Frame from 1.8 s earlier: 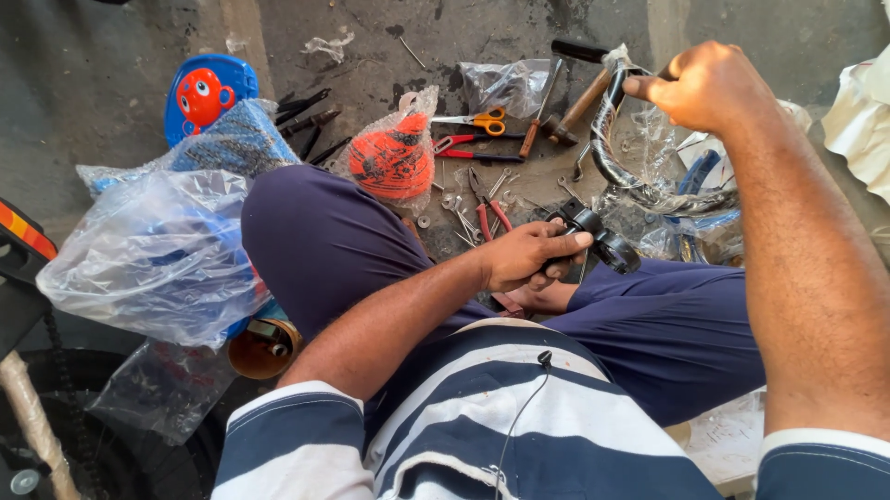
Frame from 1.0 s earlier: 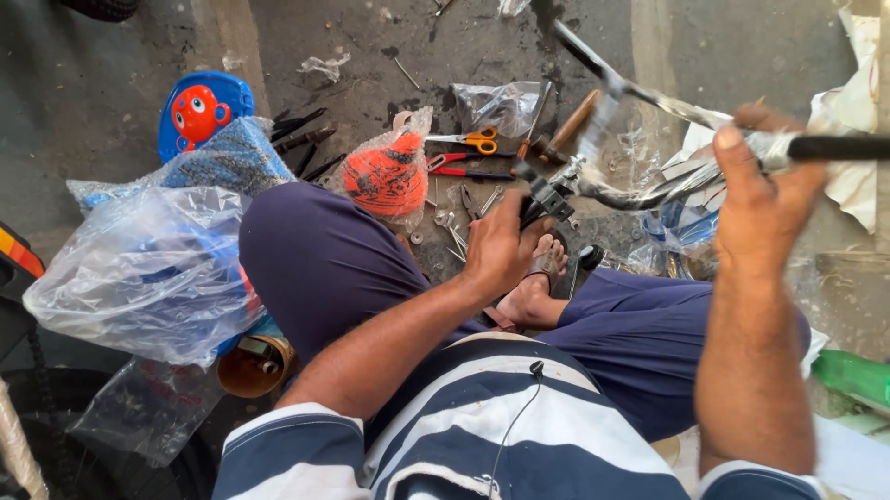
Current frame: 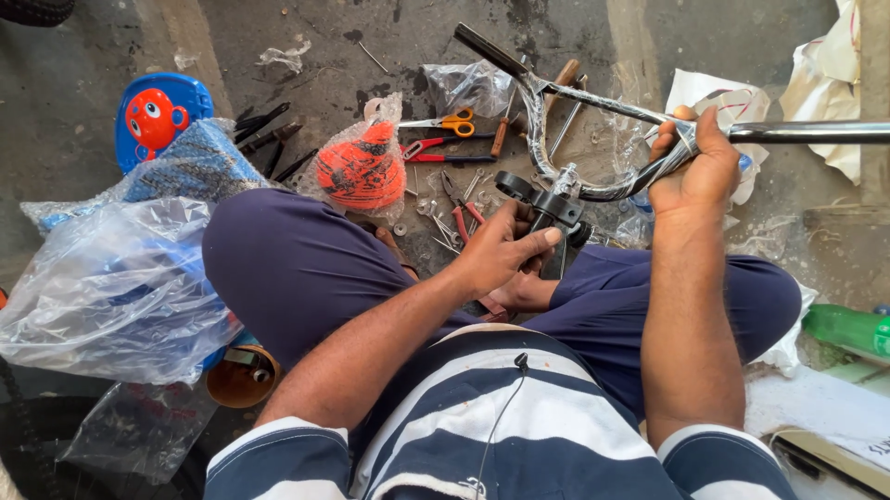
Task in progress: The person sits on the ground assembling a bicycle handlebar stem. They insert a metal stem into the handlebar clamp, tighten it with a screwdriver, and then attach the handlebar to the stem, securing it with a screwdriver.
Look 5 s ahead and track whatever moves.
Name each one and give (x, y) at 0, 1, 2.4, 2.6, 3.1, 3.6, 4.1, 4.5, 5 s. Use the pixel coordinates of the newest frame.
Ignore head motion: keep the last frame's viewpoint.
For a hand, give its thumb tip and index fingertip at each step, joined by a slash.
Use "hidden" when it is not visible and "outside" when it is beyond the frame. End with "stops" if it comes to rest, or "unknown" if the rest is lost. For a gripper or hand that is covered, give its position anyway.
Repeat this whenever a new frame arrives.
plastic-wrapped black bicycle handlebar with stem: (581, 186) (569, 162) (544, 145) (543, 143) (548, 151) (547, 153) (551, 158) (540, 158) (541, 137)
black plastic ring holder with clamp: (545, 204) (532, 212) (507, 214) (501, 220) (497, 228) (495, 237) (500, 236) (485, 214) (484, 197)
left hand: (555, 232)/(542, 222) (557, 228)/(556, 233) (531, 221)/(524, 196) (530, 226)/(525, 198) (531, 230)/(524, 196) (533, 235)/(532, 202) (536, 246)/(529, 199) (513, 236)/(507, 202) (519, 209)/(513, 190)
right hand: (720, 106)/(688, 110) (747, 84)/(708, 65) (550, 227)/(558, 215) (555, 234)/(564, 223) (554, 231)/(568, 220) (562, 236)/(574, 225) (563, 236)/(577, 193) (548, 238)/(550, 201) (534, 213)/(543, 183)

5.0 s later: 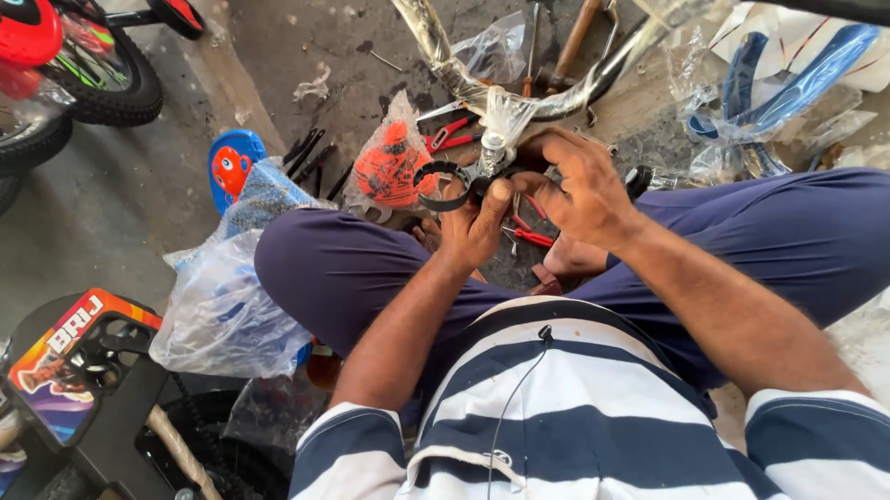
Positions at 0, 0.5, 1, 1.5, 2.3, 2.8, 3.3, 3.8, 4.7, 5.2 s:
plastic-wrapped black bicycle handlebar with stem: (512, 106) (478, 101) (451, 104) (428, 105) (448, 106) (455, 99) (457, 102) (489, 104) (560, 96) (523, 116)
black plastic ring holder with clamp: (464, 182) (457, 161) (442, 152) (418, 146) (431, 149) (438, 139) (443, 146) (469, 144) (522, 168) (482, 150)
red-handled pliers: (528, 212) (528, 212) (490, 194) (499, 158) (476, 189) (553, 181) (546, 166) (532, 228) stops
left hand: (503, 186)/(502, 166) (465, 153)/(492, 173) (447, 139)/(478, 145) (432, 127)/(459, 133) (447, 134)/(471, 149) (457, 133)/(474, 155) (451, 128)/(479, 139) (452, 133)/(501, 140) (547, 181)/(512, 148) (508, 146)/(486, 140)
right hand: (514, 187)/(519, 153) (518, 171)/(523, 158) (509, 215)/(511, 186) (536, 190)/(527, 166) (552, 194)/(548, 156) (553, 188)/(566, 144) (553, 205)/(549, 160) (532, 197)/(531, 159) (529, 54)/(535, 56) (534, 187)/(531, 175)

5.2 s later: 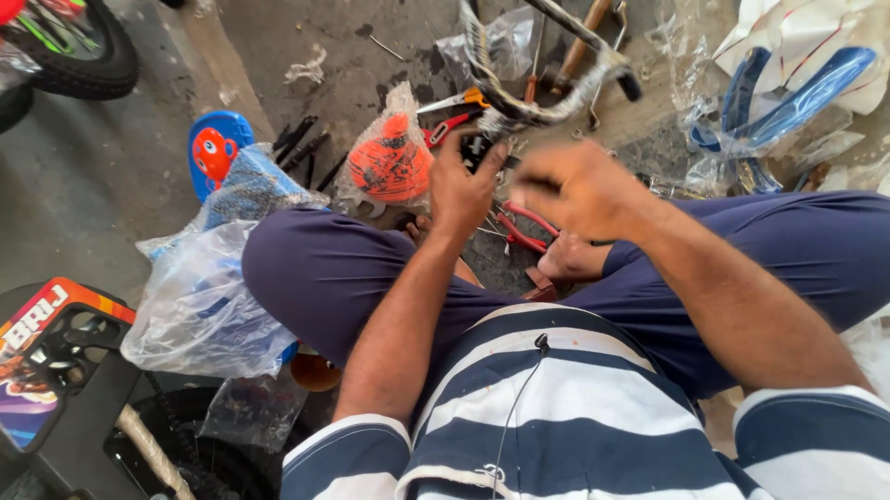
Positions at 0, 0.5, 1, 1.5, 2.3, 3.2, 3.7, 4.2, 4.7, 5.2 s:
plastic-wrapped black bicycle handlebar with stem: (521, 114) (511, 120) (525, 117) (536, 113) (544, 120) (536, 96) (539, 95) (505, 83) (416, 220) (422, 282)
black plastic ring holder with clamp: (477, 147) (472, 157) (487, 160) (490, 158) (497, 163) (518, 169) (524, 158) (540, 139) (519, 224) hidden
left hand: (505, 144)/(481, 136) (495, 151)/(473, 147) (510, 168)/(482, 140) (515, 165)/(492, 143) (513, 167)/(497, 143) (547, 183)/(512, 148) (546, 178)/(516, 143) (575, 208)/(531, 133) (530, 244)/(507, 150) (478, 252)/(445, 194)
right hand: (530, 189)/(527, 176) (535, 209)/(539, 211) (528, 196)/(532, 193) (509, 170)/(504, 155) (503, 164)/(505, 154) (527, 167)/(527, 147) (516, 177)/(526, 144) (533, 159)/(547, 126) (546, 247)/(540, 206) (505, 263)/(484, 232)

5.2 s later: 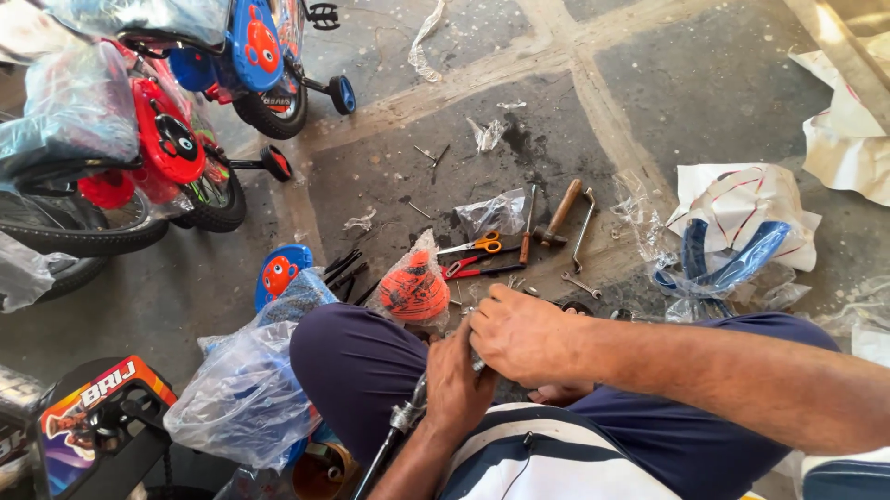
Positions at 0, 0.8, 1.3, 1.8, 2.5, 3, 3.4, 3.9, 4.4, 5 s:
plastic-wrapped black bicycle handlebar with stem: (442, 378) (410, 374) (410, 374) (436, 343) (449, 308) (450, 299) (415, 290) (439, 311) (439, 317) (457, 323)
black plastic ring holder with clamp: hidden hidden hidden (406, 319) (438, 302) (446, 300) (399, 308) (437, 305) (442, 308) (463, 312)
red-handled screwdriver: hidden hidden hidden hidden hidden hidden (550, 332) (517, 346) (508, 345) (539, 362)
left hand: (491, 363)/(469, 310) (455, 345)/(431, 309) (457, 344)/(437, 319) (410, 334)/(393, 318) (442, 317)/(421, 305) (449, 316)/(431, 301) (409, 322)/(386, 305) (442, 324)/(419, 306) (449, 331)/(425, 308) (464, 338)/(442, 309)
right hand: (511, 366)/(496, 339) (448, 336)/(448, 325) (446, 334)/(444, 326) (470, 335)/(472, 295) (513, 378)/(509, 374) (496, 360)/(498, 353) (555, 348)/(542, 315) (542, 370)/(521, 334) (531, 364)/(512, 337) (550, 376)/(539, 355)

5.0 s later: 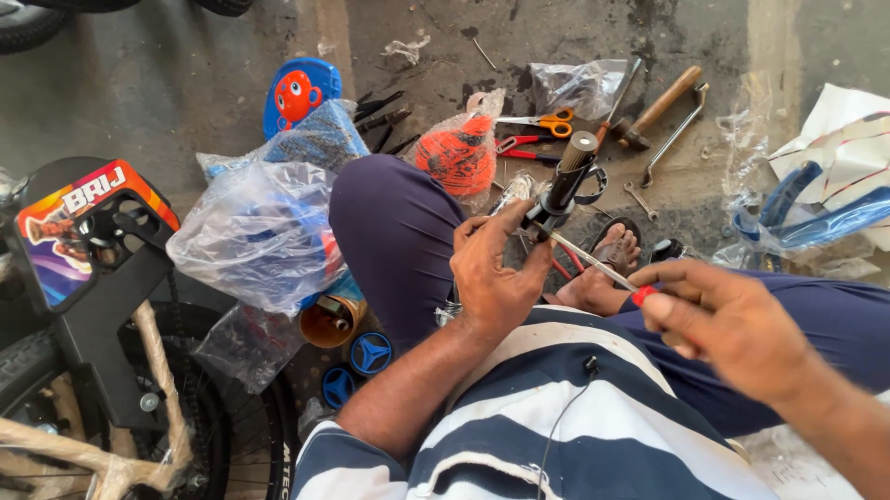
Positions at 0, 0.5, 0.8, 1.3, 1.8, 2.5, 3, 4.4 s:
left hand: (545, 242)/(528, 202) (546, 244)/(527, 207) (546, 248)/(527, 212) (549, 255)/(529, 217) (549, 253)/(529, 215) (551, 247)/(531, 211) (552, 245)/(533, 210) (558, 255)/(541, 215)
right hand: (647, 309)/(636, 281) (652, 305)/(655, 269) (653, 295)/(655, 272) (656, 318)/(649, 291) (648, 319)/(642, 290) (641, 312)/(644, 285) (648, 311)/(643, 284) (656, 316)/(661, 288)

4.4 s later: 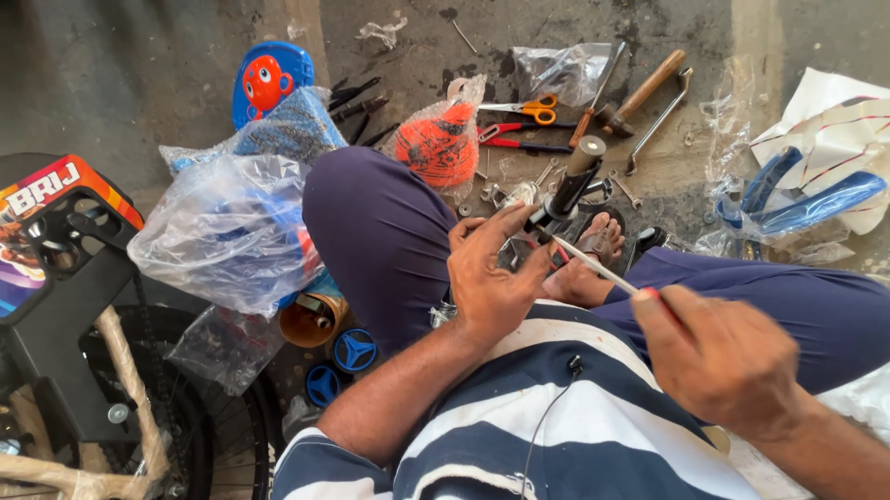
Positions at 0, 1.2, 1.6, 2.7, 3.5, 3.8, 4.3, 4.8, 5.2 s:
plastic-wrapped black bicycle handlebar with stem: (545, 222) (546, 223) (549, 222) (546, 227) (549, 227) (550, 226) (546, 227) (536, 204) (493, 188)
black plastic ring holder with clamp: (555, 212) (557, 212) (560, 212) (556, 216) (559, 217) (560, 215) (556, 217) (518, 181) (461, 139)
red-handled screwdriver: (630, 289) (626, 287) (629, 292) (621, 297) (623, 296) (623, 295) (625, 295) (694, 250) (691, 242)
left hand: (547, 248)/(530, 207) (552, 247)/(531, 210) (550, 247)/(534, 210) (544, 249)/(532, 214) (546, 248)/(535, 215) (547, 249)/(536, 215) (547, 248)/(535, 216) (508, 214)/(494, 189) (418, 186)/(430, 167)
right hand: (646, 309)/(651, 282) (651, 316)/(636, 290) (641, 317)/(641, 285) (641, 319)/(642, 288) (648, 316)/(645, 288) (645, 315)/(647, 287) (638, 312)/(636, 287) (675, 287)/(696, 243) (661, 232)/(694, 219)

